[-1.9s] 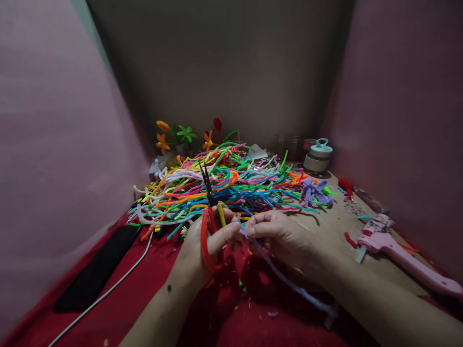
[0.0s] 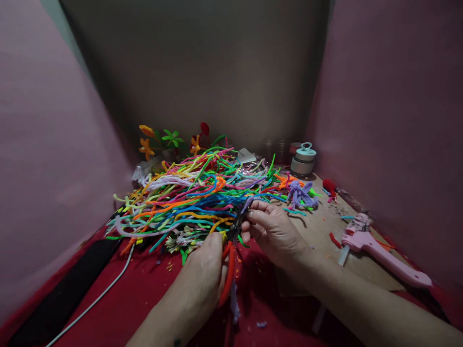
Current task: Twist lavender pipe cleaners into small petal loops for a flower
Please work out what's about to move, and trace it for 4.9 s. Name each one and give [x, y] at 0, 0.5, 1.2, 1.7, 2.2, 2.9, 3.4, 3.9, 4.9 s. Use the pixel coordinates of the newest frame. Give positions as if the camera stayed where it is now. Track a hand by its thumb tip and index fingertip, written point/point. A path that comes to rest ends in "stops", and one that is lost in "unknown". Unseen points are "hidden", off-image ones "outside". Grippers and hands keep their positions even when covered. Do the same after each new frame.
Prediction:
scissors with red and yellow handles: [232, 237] [233, 238] [231, 238] [231, 238] [231, 238] [215, 222] [221, 222] [219, 213] [220, 213]
long lavender pipe cleaner: [235, 253] [235, 254] [231, 255] [232, 253] [229, 256] [227, 261] [225, 265] [214, 261] [218, 257]
left hand: [229, 253]/[230, 254] [229, 251]/[232, 256] [223, 260]/[226, 265] [226, 263]/[230, 263] [226, 247]/[232, 250] [222, 247]/[219, 248] [244, 253]/[221, 253] [230, 242]/[220, 242] [223, 241]/[217, 240]
right hand: [245, 213]/[245, 212] [245, 213]/[248, 213] [248, 210]/[249, 210] [244, 214]/[247, 215] [244, 214]/[247, 216] [244, 216]/[245, 217] [237, 226]/[238, 226] [243, 218]/[245, 218] [244, 210]/[244, 215]

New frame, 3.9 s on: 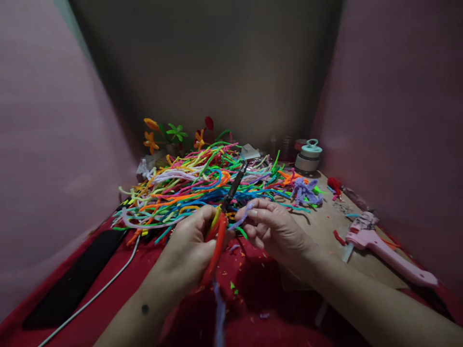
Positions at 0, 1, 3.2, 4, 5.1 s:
scissors with red and yellow handles: [224, 207] [224, 207] [227, 227] [217, 206] [214, 211]
long lavender pipe cleaner: [219, 253] [222, 249] [238, 218] [220, 238] [225, 230]
left hand: [235, 235]/[224, 235] [227, 234]/[222, 233] [214, 245]/[219, 245] [236, 225]/[229, 232] [232, 227]/[222, 239]
right hand: [248, 212]/[250, 212] [250, 204]/[249, 210] [252, 206]/[255, 210] [249, 213]/[248, 210] [255, 197]/[253, 202]

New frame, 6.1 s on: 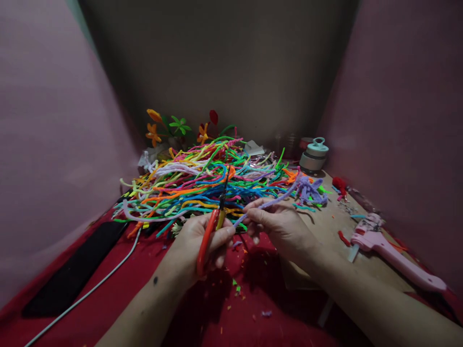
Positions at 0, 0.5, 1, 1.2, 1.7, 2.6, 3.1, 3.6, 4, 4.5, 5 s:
scissors with red and yellow handles: [221, 206] [222, 207] [223, 208] [225, 210] [222, 213] [231, 227] [232, 226] [232, 227] [233, 228] [228, 222] [223, 208]
long lavender pipe cleaner: [266, 204] [276, 202] [275, 199] [279, 197] [276, 193] [278, 186] [278, 187] [274, 187] [271, 189] [269, 191] [272, 202]
left hand: [237, 226]/[231, 239] [236, 228]/[231, 240] [238, 228]/[232, 244] [239, 230]/[233, 245] [235, 231]/[233, 238] [219, 248]/[226, 241] [216, 248]/[224, 242] [218, 243]/[225, 241] [219, 242]/[227, 240] [220, 237]/[222, 241] [245, 231]/[237, 237]
right hand: [248, 212]/[246, 215] [243, 219]/[245, 222] [241, 225]/[242, 229] [240, 229]/[240, 231] [252, 211]/[249, 213] [258, 206]/[257, 206] [258, 208]/[257, 207] [257, 210]/[258, 209] [256, 213]/[257, 211] [255, 208]/[256, 210] [246, 223]/[247, 222]

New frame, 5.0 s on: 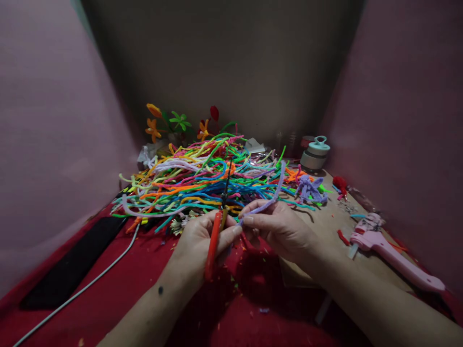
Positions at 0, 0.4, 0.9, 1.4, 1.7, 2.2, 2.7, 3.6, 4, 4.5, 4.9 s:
scissors with red and yellow handles: [223, 204] [221, 204] [220, 203] [227, 215] [231, 222] [233, 223] [216, 206] [221, 208] [201, 203] [221, 208] [223, 209]
long lavender pipe cleaner: [273, 200] [275, 199] [271, 199] [284, 182] [278, 185] [275, 187] [273, 188] [269, 196] [267, 195] [265, 200] [265, 199]
right hand: [245, 219]/[246, 219] [247, 213]/[247, 214] [242, 221]/[241, 225] [257, 195]/[256, 200] [256, 199]/[257, 203] [256, 202]/[257, 207] [253, 203]/[253, 210] [250, 214]/[247, 212] [254, 207]/[252, 208] [244, 223]/[244, 221] [246, 216]/[246, 219]

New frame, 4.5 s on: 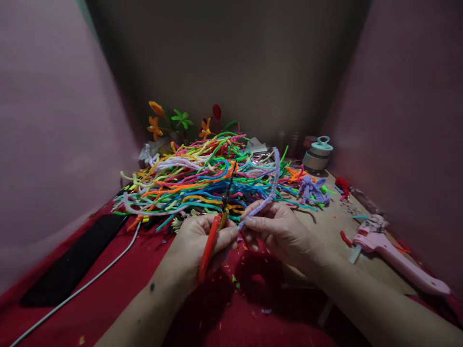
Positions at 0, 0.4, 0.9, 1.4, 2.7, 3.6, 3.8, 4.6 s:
scissors with red and yellow handles: [224, 207] [226, 208] [225, 208] [225, 209] [232, 222] [232, 223] [224, 213] [233, 217]
long lavender pipe cleaner: [269, 200] [269, 199] [268, 200] [271, 201] [281, 190] [276, 192] [274, 194] [278, 204]
left hand: [241, 228]/[231, 245] [246, 228]/[238, 237] [245, 227]/[234, 235] [244, 228]/[235, 234] [214, 238]/[220, 239] [226, 237]/[227, 241] [231, 228]/[226, 235] [239, 238]/[231, 245]
right hand: [247, 223]/[247, 220] [249, 215]/[249, 218] [249, 215]/[250, 218] [251, 217]/[250, 227] [260, 204]/[260, 206] [263, 197]/[262, 204] [262, 200]/[261, 205] [247, 217]/[247, 224]

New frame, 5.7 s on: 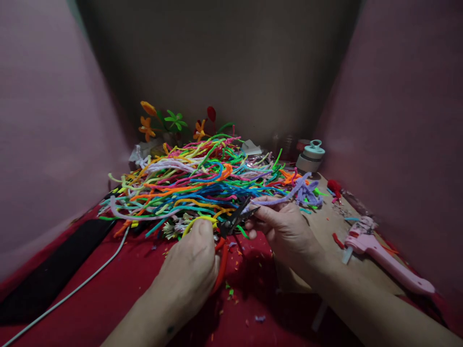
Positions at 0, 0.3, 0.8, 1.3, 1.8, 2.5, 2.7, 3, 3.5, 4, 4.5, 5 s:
scissors with red and yellow handles: [226, 227] [227, 227] [226, 228] [226, 230] [226, 231] [211, 215] [214, 208] [219, 215] [218, 216] [214, 218] [227, 228] [229, 230]
long lavender pipe cleaner: [281, 200] [278, 201] [276, 200] [276, 200] [276, 200] [273, 203] [272, 206] [274, 207] [274, 205] [283, 198] [290, 199] [285, 195]
left hand: [208, 248]/[212, 248] [210, 244]/[214, 246] [207, 246]/[214, 248] [208, 247]/[213, 250] [211, 245]/[218, 246] [224, 231]/[220, 237] [237, 232]/[234, 234] [237, 238]/[231, 242] [238, 237]/[230, 241] [217, 238]/[217, 241] [215, 249]/[222, 245] [215, 250]/[224, 247]
right hand: [253, 210]/[253, 210] [252, 210]/[251, 210] [252, 212]/[251, 212] [251, 214]/[252, 213] [251, 212]/[253, 212] [251, 211]/[254, 212] [245, 219]/[248, 219] [237, 230]/[237, 228] [238, 227]/[240, 228] [252, 207]/[253, 209] stops

